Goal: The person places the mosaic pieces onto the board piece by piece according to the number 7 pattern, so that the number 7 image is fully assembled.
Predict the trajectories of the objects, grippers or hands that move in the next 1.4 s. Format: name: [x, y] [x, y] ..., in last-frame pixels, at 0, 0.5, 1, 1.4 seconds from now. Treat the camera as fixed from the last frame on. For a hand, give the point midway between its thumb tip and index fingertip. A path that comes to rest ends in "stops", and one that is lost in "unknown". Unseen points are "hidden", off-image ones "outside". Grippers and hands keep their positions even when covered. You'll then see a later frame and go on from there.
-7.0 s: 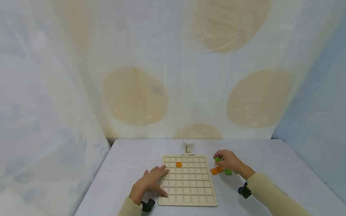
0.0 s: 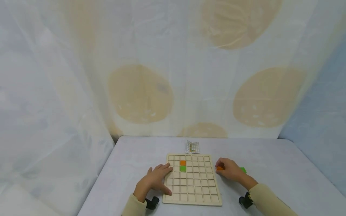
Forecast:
orange square mosaic tile: [220, 169] [221, 164] [220, 160] [216, 159]
right hand: [217, 169] [219, 163] [218, 160] [214, 159]

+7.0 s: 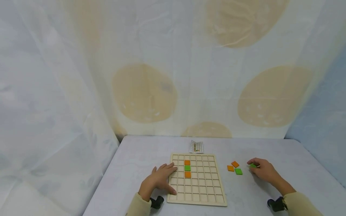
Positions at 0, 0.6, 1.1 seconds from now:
green square mosaic tile: [253, 165] [241, 162] hidden
right hand: [249, 166] [239, 163] unknown

